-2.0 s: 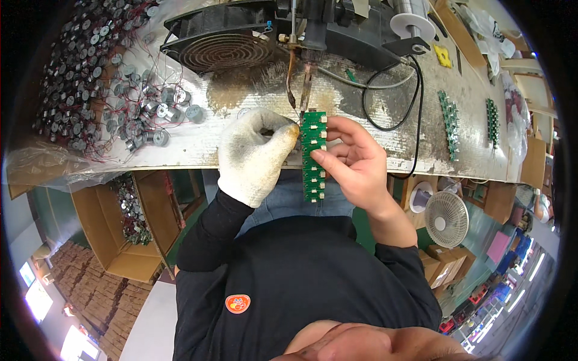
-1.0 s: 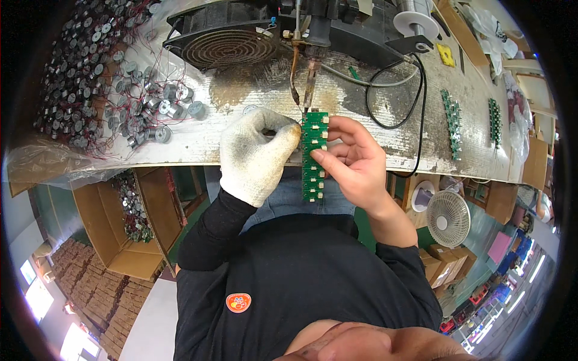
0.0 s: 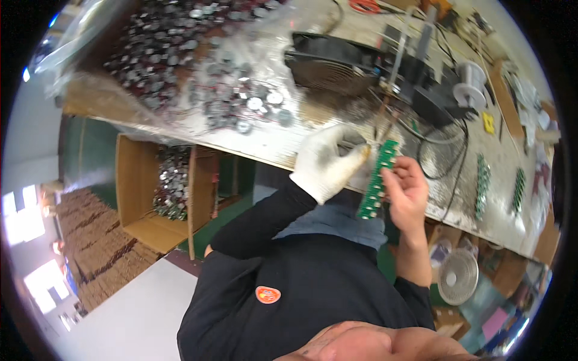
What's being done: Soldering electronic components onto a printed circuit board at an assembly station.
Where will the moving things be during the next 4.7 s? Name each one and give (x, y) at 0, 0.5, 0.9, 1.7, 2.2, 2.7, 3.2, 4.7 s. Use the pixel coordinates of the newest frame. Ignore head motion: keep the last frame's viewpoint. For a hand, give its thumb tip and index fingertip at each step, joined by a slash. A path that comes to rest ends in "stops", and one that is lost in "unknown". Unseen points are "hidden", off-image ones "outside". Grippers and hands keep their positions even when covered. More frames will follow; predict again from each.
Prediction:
green circuit board strip: (378, 180) (390, 160) (388, 158) (386, 162) (373, 173) stops
left hand: (365, 151)/(360, 143) (286, 91)/(273, 79) (272, 91)/(267, 81) (317, 132)/(312, 121) (355, 155)/(354, 158) stops
right hand: (385, 172)/(389, 162) (398, 151)/(401, 145) (387, 159)/(400, 142) (379, 171)/(393, 145) (369, 186)/(381, 153) stops

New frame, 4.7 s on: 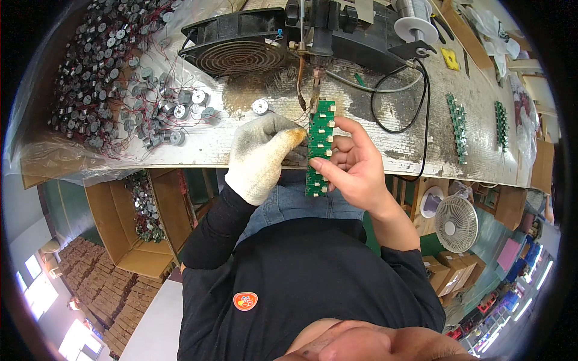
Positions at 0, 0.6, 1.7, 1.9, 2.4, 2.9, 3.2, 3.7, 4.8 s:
green circuit board strip: (321, 148) (321, 148) (334, 118) (337, 118) (334, 117) (334, 118) (334, 119) (334, 119) (323, 134)
small round wired motor: hidden hidden hidden hidden hidden (175, 139) (168, 153) (221, 146) hidden
left hand: (295, 133)/(300, 135) (295, 130)/(300, 134) (181, 137)/(170, 126) (182, 130)/(172, 122) (174, 127)/(168, 119) (166, 123)/(161, 120) (157, 134)/(159, 128) (220, 124)/(217, 110) (299, 130)/(297, 133)
right hand: (318, 164)/(327, 123) (319, 164)/(328, 123) (328, 136)/(348, 93) (329, 135)/(349, 94) (328, 135)/(348, 95) (329, 136)/(347, 95) (328, 137)/(347, 96) (326, 140)/(346, 99) (321, 167)/(337, 109)

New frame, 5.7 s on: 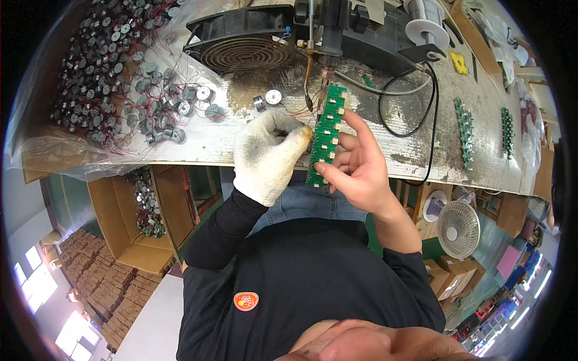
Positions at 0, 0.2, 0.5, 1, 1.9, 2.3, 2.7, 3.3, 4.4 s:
green circuit board strip: (327, 136) (326, 139) (326, 139) (325, 138) (325, 140) (326, 138) (326, 139) (346, 119) (342, 116)
left hand: (304, 131)/(300, 133) (308, 135)/(302, 134) (306, 135)/(302, 136) (303, 130)/(301, 129) (302, 130)/(303, 131) (304, 126)/(305, 129) (302, 128)/(303, 130) (277, 139)/(270, 125) (154, 79)/(163, 71)
right hand: (323, 169)/(342, 111) (323, 170)/(340, 112) (322, 171)/(339, 113) (322, 170)/(337, 113) (320, 171)/(337, 115) (322, 170)/(340, 114) (321, 171)/(338, 116) (339, 146)/(360, 102) (337, 140)/(355, 98)

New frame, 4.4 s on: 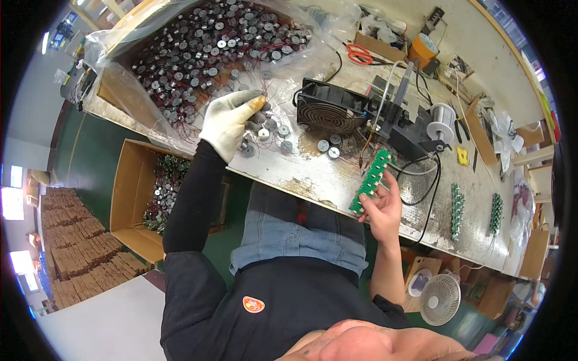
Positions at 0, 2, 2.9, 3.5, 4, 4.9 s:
small round wired motor: (247, 151) hidden hidden (317, 162) stops
left hand: (260, 100)/(264, 98) (343, 175)/(345, 179) (343, 180)/(343, 184) (343, 182)/(343, 183) (240, 130)/(232, 122) (267, 91)/(269, 89)
right hand: (363, 198)/(382, 171) (356, 205)/(372, 174) (355, 208)/(369, 177) (353, 209)/(368, 179) (362, 201)/(377, 174) (361, 199)/(377, 172)

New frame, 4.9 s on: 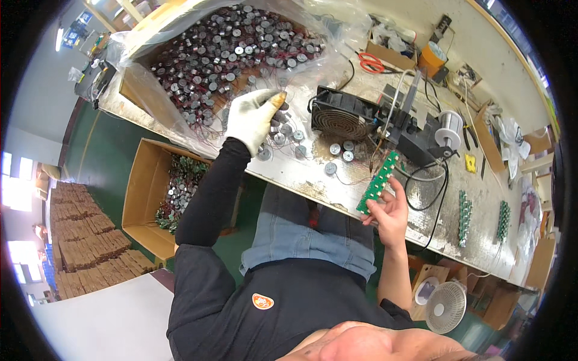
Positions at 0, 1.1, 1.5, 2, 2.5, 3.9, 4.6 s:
left hand: (282, 97)/(283, 96) (350, 191)/(346, 188) (353, 187)/(351, 188) stops

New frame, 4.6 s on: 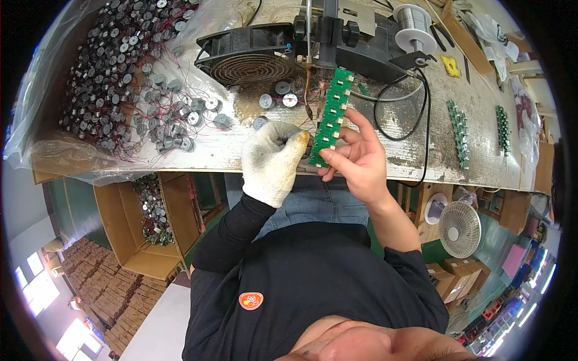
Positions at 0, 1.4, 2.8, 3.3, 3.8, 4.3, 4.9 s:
small round wired motor: hidden hidden hidden hidden (181, 145) (233, 173) hidden
left hand: (301, 135)/(298, 139) (304, 138)/(301, 138) (187, 77)/(181, 79) (185, 66)/(195, 55) (162, 92)/(166, 79) (223, 137)/(230, 128) (277, 141)/(279, 137)

